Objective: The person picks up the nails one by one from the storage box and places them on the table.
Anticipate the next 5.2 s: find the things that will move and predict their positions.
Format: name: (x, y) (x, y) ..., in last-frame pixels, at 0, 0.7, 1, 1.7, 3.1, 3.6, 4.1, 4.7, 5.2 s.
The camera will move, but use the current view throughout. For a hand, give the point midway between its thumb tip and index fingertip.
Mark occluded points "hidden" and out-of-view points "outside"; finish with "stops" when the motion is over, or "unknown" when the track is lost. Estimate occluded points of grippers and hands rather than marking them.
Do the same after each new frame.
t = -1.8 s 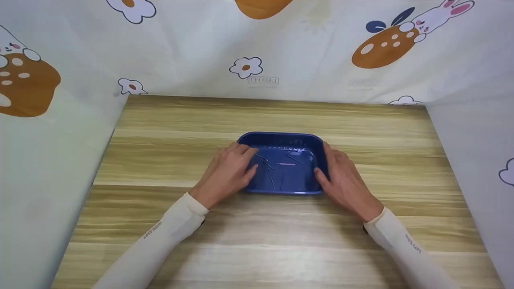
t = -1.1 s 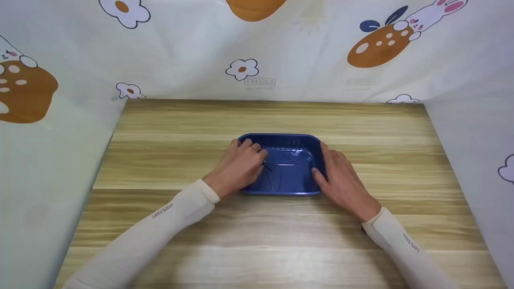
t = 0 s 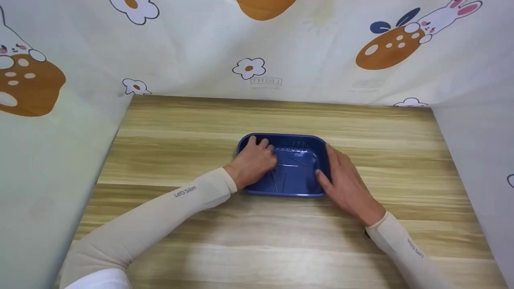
thin metal nail: hidden hidden hidden hidden (232, 149) (227, 156) (223, 163) (221, 166) hidden
left hand: (264, 164) (264, 164) (264, 165) (256, 153) (220, 151) (217, 158) (210, 164) (207, 164) (228, 155)

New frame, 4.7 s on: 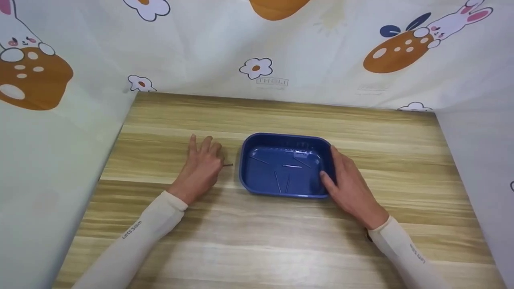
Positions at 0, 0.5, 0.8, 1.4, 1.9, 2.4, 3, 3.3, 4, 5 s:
left hand: (211, 163) (233, 154) (245, 155) (262, 159) (273, 161) (280, 163) stops

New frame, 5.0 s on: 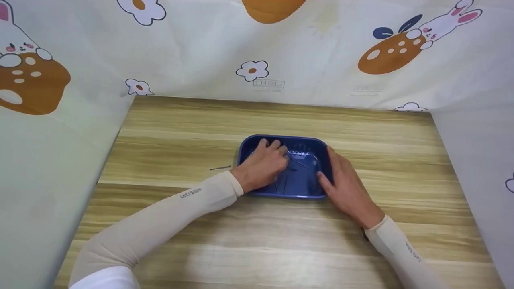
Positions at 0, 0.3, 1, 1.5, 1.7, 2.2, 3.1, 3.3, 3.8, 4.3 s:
thin metal nail: (292, 169) (286, 170) (264, 164) (247, 159) (239, 156) (226, 161) (223, 175) (223, 178) stops
left hand: (277, 168) (276, 164) (264, 160) (243, 157) (233, 157) (219, 164) (212, 176) (211, 181) stops

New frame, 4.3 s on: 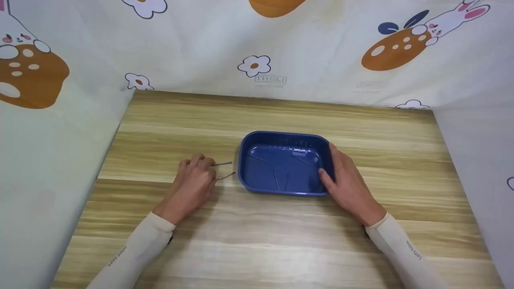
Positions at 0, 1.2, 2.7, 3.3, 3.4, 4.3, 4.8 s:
thin metal nail: (276, 179) (276, 179) hidden hidden hidden (285, 177) (282, 166)
left hand: (210, 180) (251, 167) (273, 174) (273, 175) (274, 175) (274, 169) (266, 158)

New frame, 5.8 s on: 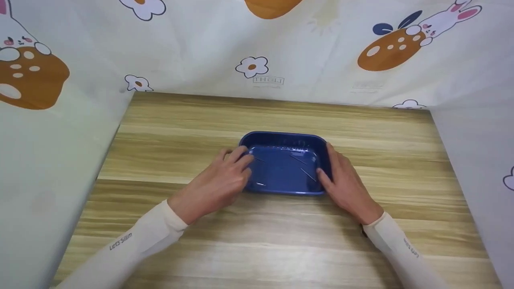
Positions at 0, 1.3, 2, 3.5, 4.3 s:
thin metal nail: (256, 183) (235, 198) (240, 198) (238, 199) hidden
left hand: (238, 177) (221, 194) (223, 194) (228, 177) (255, 171)

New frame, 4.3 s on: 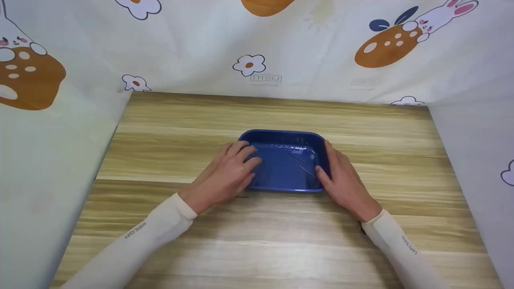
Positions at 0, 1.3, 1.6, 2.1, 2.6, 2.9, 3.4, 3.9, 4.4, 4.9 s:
left hand: (253, 169) (287, 170) (294, 169) (302, 169) (301, 170) (302, 166) (306, 171) (306, 170) (297, 165) (279, 154)

